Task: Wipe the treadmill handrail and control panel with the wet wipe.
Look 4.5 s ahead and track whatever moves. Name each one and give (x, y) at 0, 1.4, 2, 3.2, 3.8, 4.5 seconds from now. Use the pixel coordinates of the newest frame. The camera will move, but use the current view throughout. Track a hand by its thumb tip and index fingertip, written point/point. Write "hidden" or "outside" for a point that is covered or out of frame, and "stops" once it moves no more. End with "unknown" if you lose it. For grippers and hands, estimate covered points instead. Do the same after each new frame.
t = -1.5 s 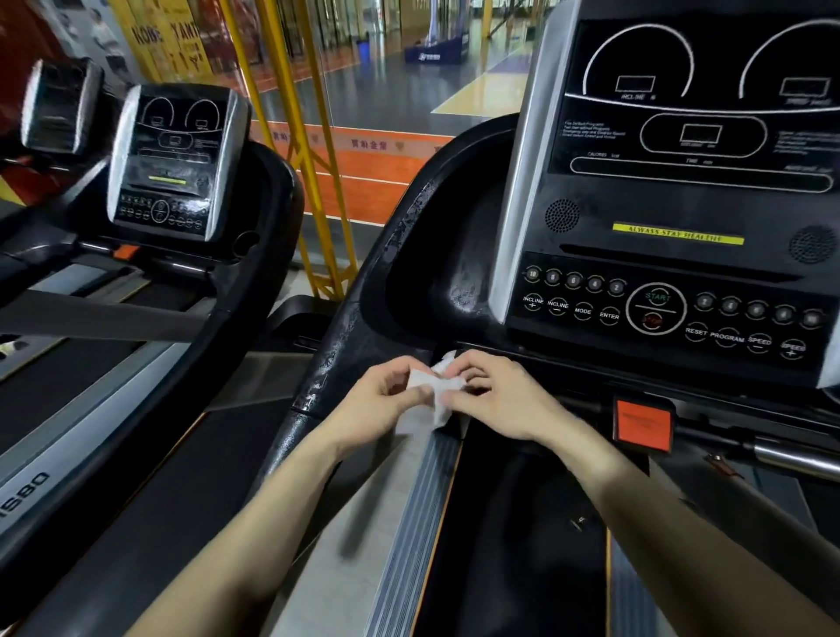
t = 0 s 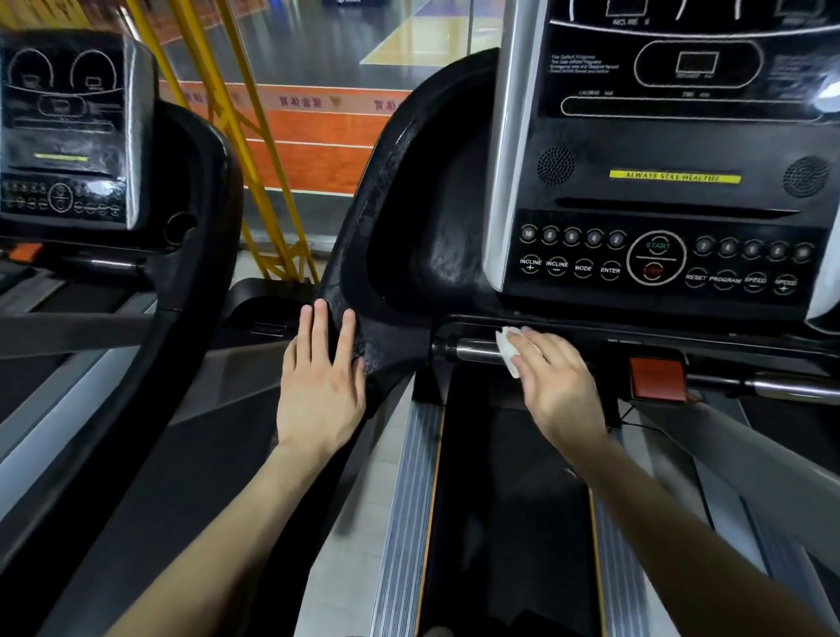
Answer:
white wet wipe: (508, 348) (547, 346) (585, 356) (736, 366) (829, 373) outside
left hand: (356, 356)/(340, 309) (444, 380)/(459, 331) (504, 406)/(488, 338) (670, 402)/(663, 360) (676, 403)/(652, 369) (762, 432)/(757, 353)
right hand: (526, 351)/(517, 329) (567, 377)/(558, 345) (601, 393)/(572, 380) (779, 426)/(744, 372) (827, 440)/(816, 380) outside

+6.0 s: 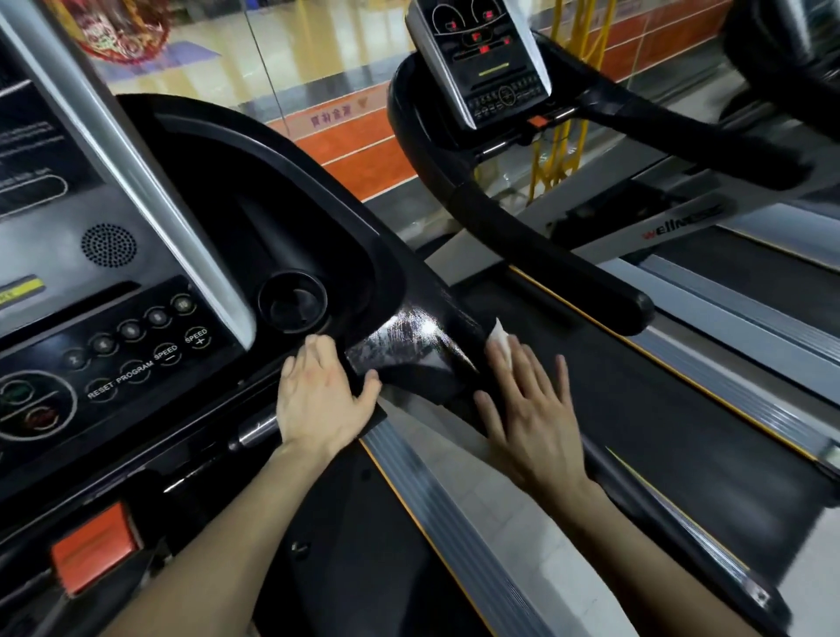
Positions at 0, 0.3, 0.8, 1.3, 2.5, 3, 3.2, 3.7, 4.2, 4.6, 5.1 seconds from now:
white wet wipe: (500, 341) (430, 282) (413, 325) (457, 317) (551, 371) (508, 372) (513, 381) (522, 392) (518, 394) (553, 429) (618, 486)
left hand: (367, 369)/(333, 362) (358, 387)/(323, 354) (342, 393)/(314, 367) (332, 395)/(307, 372) (337, 395)/(317, 371) (364, 418)/(341, 351) (443, 436)/(433, 363) (474, 442)/(469, 374) (463, 447)/(466, 375) (455, 433)/(468, 375) (470, 426)/(508, 346)
right hand: (484, 388)/(503, 337) (416, 330)/(430, 282) (418, 353)/(407, 343) (461, 343)/(455, 327) (550, 409)/(546, 384) (495, 430)/(511, 374) (508, 443)/(521, 385) (533, 442)/(533, 381) (523, 450)/(525, 390) (542, 493)/(554, 432) (640, 514)/(661, 488)

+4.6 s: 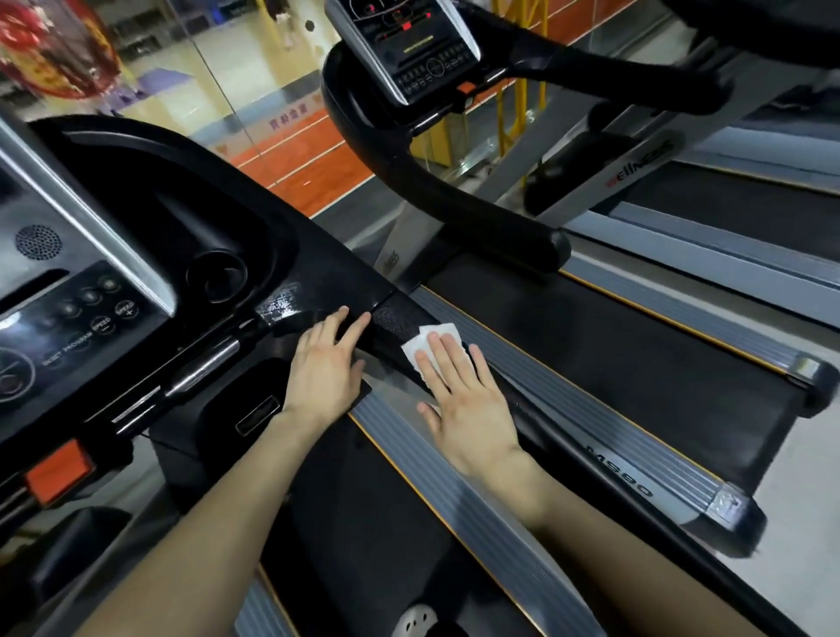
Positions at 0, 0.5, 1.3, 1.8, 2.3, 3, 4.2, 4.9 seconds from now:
white wet wipe: (429, 345) (489, 385) (379, 305) (384, 322) (407, 309) (509, 394) (734, 587) (596, 487)
left hand: (359, 365)/(361, 314) (372, 357)/(393, 285) (359, 340)/(380, 270) (361, 340)/(380, 269) (361, 341)/(383, 270) (465, 341)/(462, 339) (517, 391)/(497, 389) (521, 394)/(500, 393)
right hand: (423, 397)/(431, 347) (499, 401)/(524, 381) (377, 325)/(402, 294) (379, 343)/(402, 309) (406, 310)/(430, 308) (515, 405)/(529, 405) (751, 608)/(781, 610) (575, 479)/(631, 528)

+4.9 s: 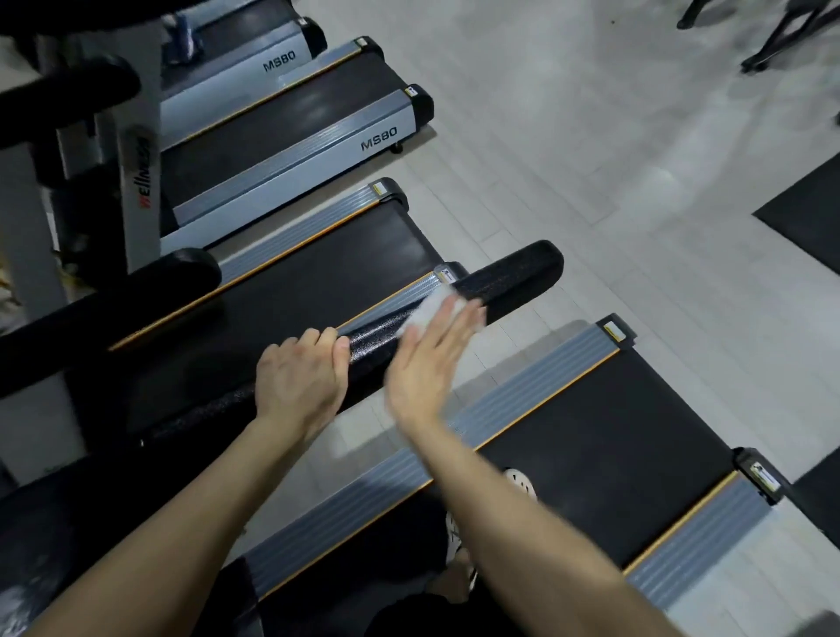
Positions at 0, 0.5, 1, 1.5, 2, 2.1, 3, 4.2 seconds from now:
white wet wipe: (430, 311) (465, 300) (531, 259) (448, 297) (356, 340) (374, 331) outside hidden
left hand: (338, 337)/(328, 359) (346, 328)/(326, 346) (410, 308)/(402, 315) (378, 337)/(363, 326) (255, 439)/(215, 395) (239, 466)/(195, 421) outside unknown
right hand: (421, 323)/(462, 301) (451, 302)/(495, 302) (526, 262)/(560, 255) (506, 248)/(510, 267) (365, 343)/(352, 324) (377, 332)/(366, 314) outside unknown

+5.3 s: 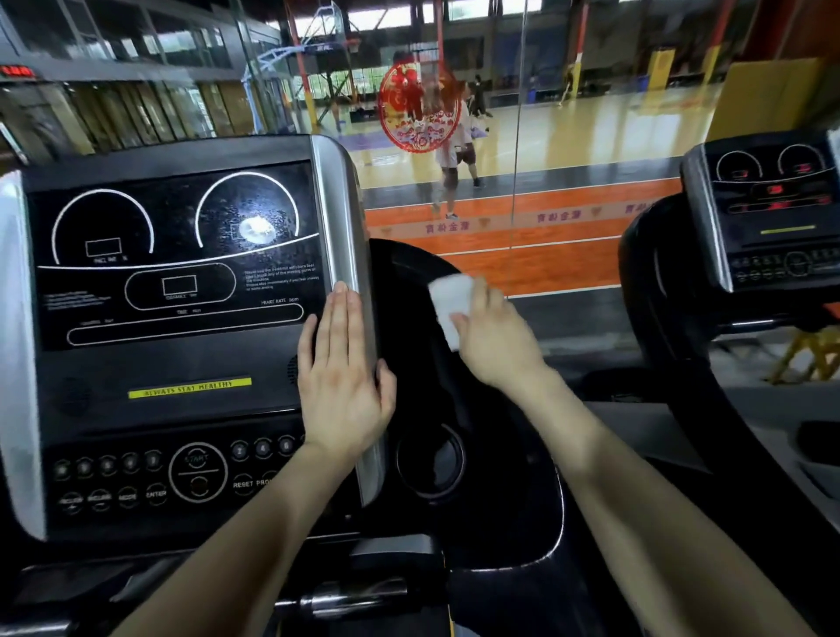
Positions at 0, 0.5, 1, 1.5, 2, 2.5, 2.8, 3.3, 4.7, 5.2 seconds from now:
white wet wipe: (451, 305) (512, 425) (488, 363) (556, 492) (434, 422) (425, 391) (430, 373) (433, 377) (423, 321) (465, 401)
left hand: (375, 361)/(344, 296) (374, 358)/(343, 294) (375, 358)/(343, 294) (379, 360)/(347, 295) (376, 366)/(347, 294) (374, 364)/(347, 298) (373, 363)/(347, 299) (377, 374)/(345, 317) (385, 392)/(346, 326) (382, 390)/(345, 324)
right hand: (460, 316)/(488, 280) (520, 442)/(546, 378) (490, 382)/(524, 325) (558, 508)/(582, 519) (469, 420)/(445, 393) (457, 385)/(430, 365) (448, 350)/(440, 350) (456, 412)/(437, 391) (449, 353)/(421, 330) (487, 406)/(479, 404)

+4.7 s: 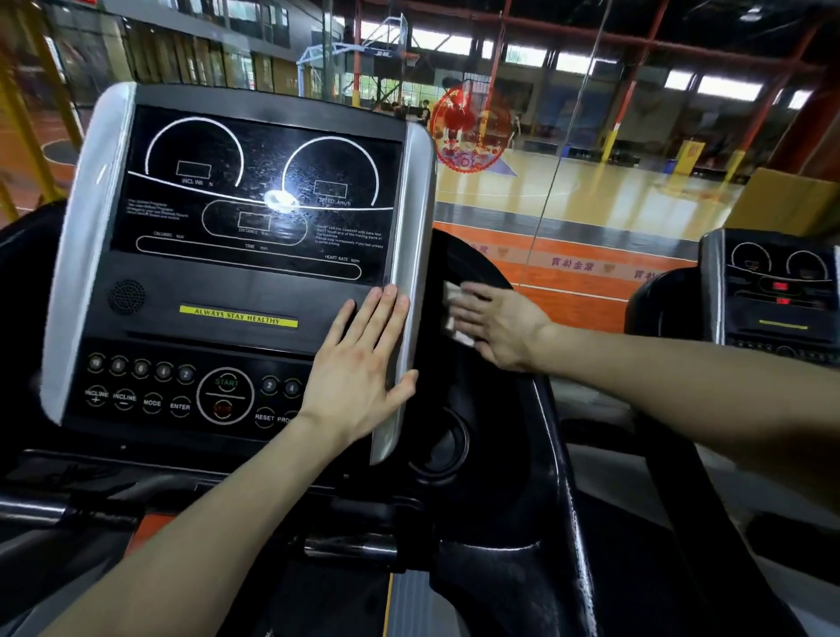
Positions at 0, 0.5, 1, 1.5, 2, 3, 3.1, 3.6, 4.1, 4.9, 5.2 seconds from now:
white wet wipe: (455, 315) (473, 399) (476, 418) (455, 487) (457, 490) (376, 494) (373, 495) (291, 487) (265, 456) (286, 433) (295, 398)
left hand: (415, 366)/(398, 296) (413, 363)/(397, 295) (414, 363)/(395, 297) (345, 522)/(347, 482) (340, 533)/(321, 525) (314, 554)/(296, 507) (276, 558)/(271, 512) (204, 565)/(206, 492) (178, 479)/(209, 455) (266, 450)/(284, 408) (290, 381)/(287, 384)
right hand: (473, 349)/(450, 323) (494, 408)/(483, 407) (491, 440)/(474, 420) (455, 516)/(450, 488) (422, 530)/(454, 496) (403, 514)/(386, 475) (409, 516)/(375, 476) (313, 496)/(292, 480) (274, 464)/(277, 428) (298, 452)/(292, 424) (325, 385)/(316, 375)

